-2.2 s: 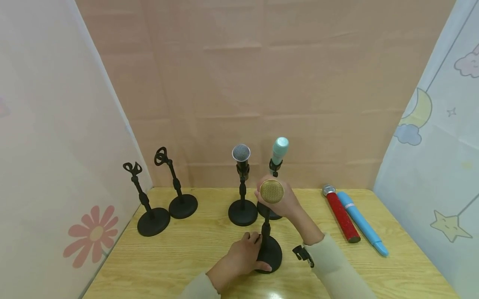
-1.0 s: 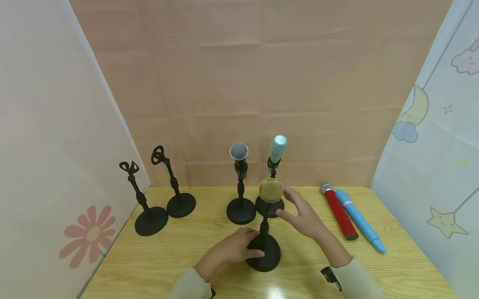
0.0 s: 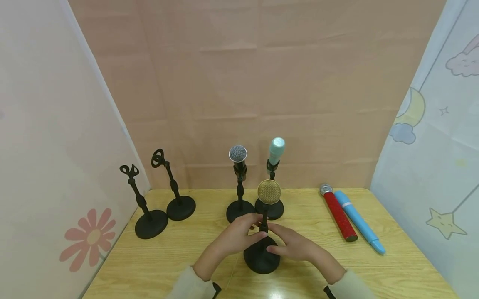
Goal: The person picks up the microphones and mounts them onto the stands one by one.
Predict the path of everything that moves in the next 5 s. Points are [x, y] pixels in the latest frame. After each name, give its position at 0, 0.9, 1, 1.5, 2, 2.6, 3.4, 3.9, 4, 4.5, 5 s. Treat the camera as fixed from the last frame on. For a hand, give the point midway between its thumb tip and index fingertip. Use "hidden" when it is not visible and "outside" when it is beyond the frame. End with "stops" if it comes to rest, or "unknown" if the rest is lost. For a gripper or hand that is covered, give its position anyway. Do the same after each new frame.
gold-headed microphone: [269, 192] [269, 192] [269, 192] [269, 192] [269, 192] [266, 208] [267, 208] [267, 208] [267, 208] [267, 208] [259, 206]
left hand: [271, 231] [274, 234] [273, 234] [273, 234] [272, 233] [272, 232] [274, 233] [274, 235] [274, 237] [263, 254] [258, 256]
right hand: [268, 238] [268, 258] [268, 258] [269, 259] [270, 261] [270, 260] [269, 260] [270, 260] [269, 259] [270, 256] [265, 255]

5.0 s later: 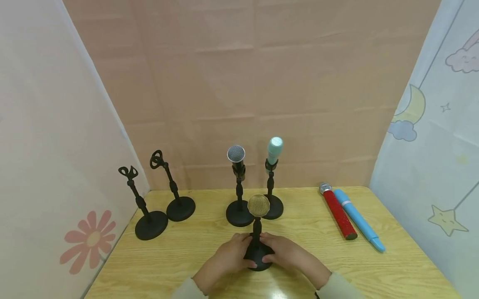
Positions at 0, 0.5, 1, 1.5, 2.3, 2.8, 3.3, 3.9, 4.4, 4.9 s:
gold-headed microphone: [258, 206] [245, 204] [233, 202] [219, 198] [209, 191] [205, 183] [202, 176] [201, 172] stops
black microphone stand: [257, 236] [246, 234] [235, 232] [224, 229] [216, 222] [212, 214] [209, 207] [208, 202] stops
left hand: [258, 256] [247, 253] [237, 250] [227, 247] [219, 240] [214, 232] [210, 223] [210, 218] stops
right hand: [264, 254] [253, 252] [243, 249] [232, 246] [224, 241] [220, 234] [216, 225] [215, 220] stops

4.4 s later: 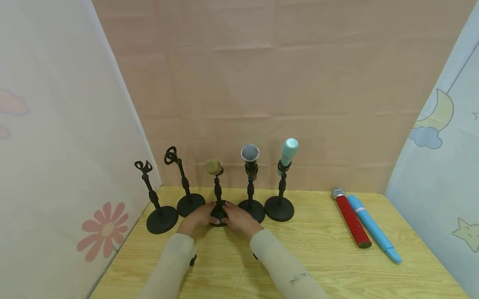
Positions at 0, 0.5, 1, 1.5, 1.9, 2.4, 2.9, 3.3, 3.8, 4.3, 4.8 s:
red microphone with silver head: [352, 218] [352, 218] [352, 218] [352, 218] [352, 218] [352, 219] [351, 218] [350, 218] [347, 216] [343, 213] [341, 214]
left hand: [220, 213] [220, 213] [207, 210] [194, 211] [191, 209] [189, 206] [192, 205] [192, 205] [193, 206] [194, 208] [194, 212]
right hand: [225, 216] [225, 216] [241, 217] [279, 213] [312, 213] [341, 212] [352, 214] [353, 216] [354, 218] [348, 214] [345, 209]

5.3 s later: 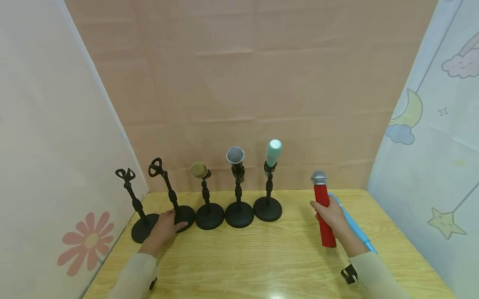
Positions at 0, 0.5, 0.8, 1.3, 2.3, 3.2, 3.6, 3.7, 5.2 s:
black microphone stand: [173, 197] [172, 201] [172, 204] [174, 210] [181, 223] [200, 227] [213, 228] [215, 228] [248, 235]
red microphone with silver head: [324, 210] [318, 209] [316, 208] [313, 207] [307, 206] [302, 204] [301, 205] [301, 204] [290, 197]
blue microphone with pink band: [353, 224] [353, 224] [353, 224] [348, 226] hidden [314, 235] [309, 238] [307, 240] [293, 267]
left hand: [181, 219] [181, 224] [180, 227] [181, 235] [190, 248] [212, 251] [222, 254] [225, 254] [255, 262]
right hand: [320, 203] [315, 200] [312, 199] [308, 198] [302, 198] [298, 195] [297, 196] [297, 195] [286, 188]

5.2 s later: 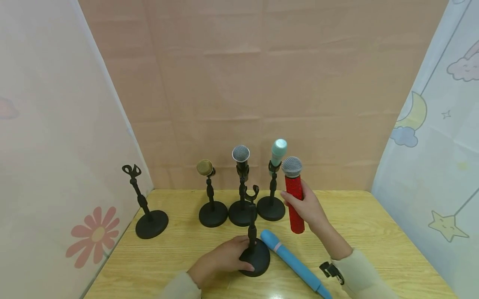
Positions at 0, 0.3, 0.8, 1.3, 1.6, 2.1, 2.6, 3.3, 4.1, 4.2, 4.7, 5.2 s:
black microphone stand: [252, 233] [255, 234] [262, 235] stops
red microphone with silver head: [295, 196] [293, 191] [289, 182] [283, 176] [280, 173] [275, 172] [273, 176] [269, 177] stops
left hand: [258, 259] [261, 260] [267, 262] [271, 262] stops
right hand: [290, 187] [288, 185] [284, 178] [278, 170] [275, 171] [270, 172] [266, 177] [263, 178] [266, 175] [266, 176] [266, 179] [265, 180]

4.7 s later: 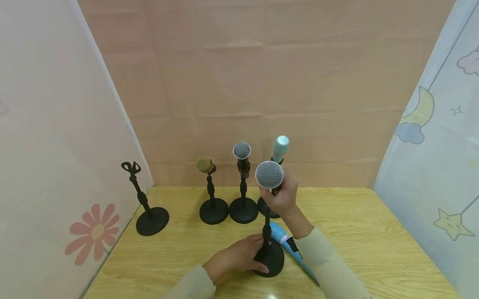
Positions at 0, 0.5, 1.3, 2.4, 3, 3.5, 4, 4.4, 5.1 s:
left hand: [273, 260] [274, 262] [275, 262] [272, 260] [274, 260] [274, 261] [273, 260] [272, 256] [275, 238]
right hand: [268, 177] [266, 178] [264, 182] [264, 187] [267, 188] [262, 190] [262, 190] [277, 192] [275, 235]

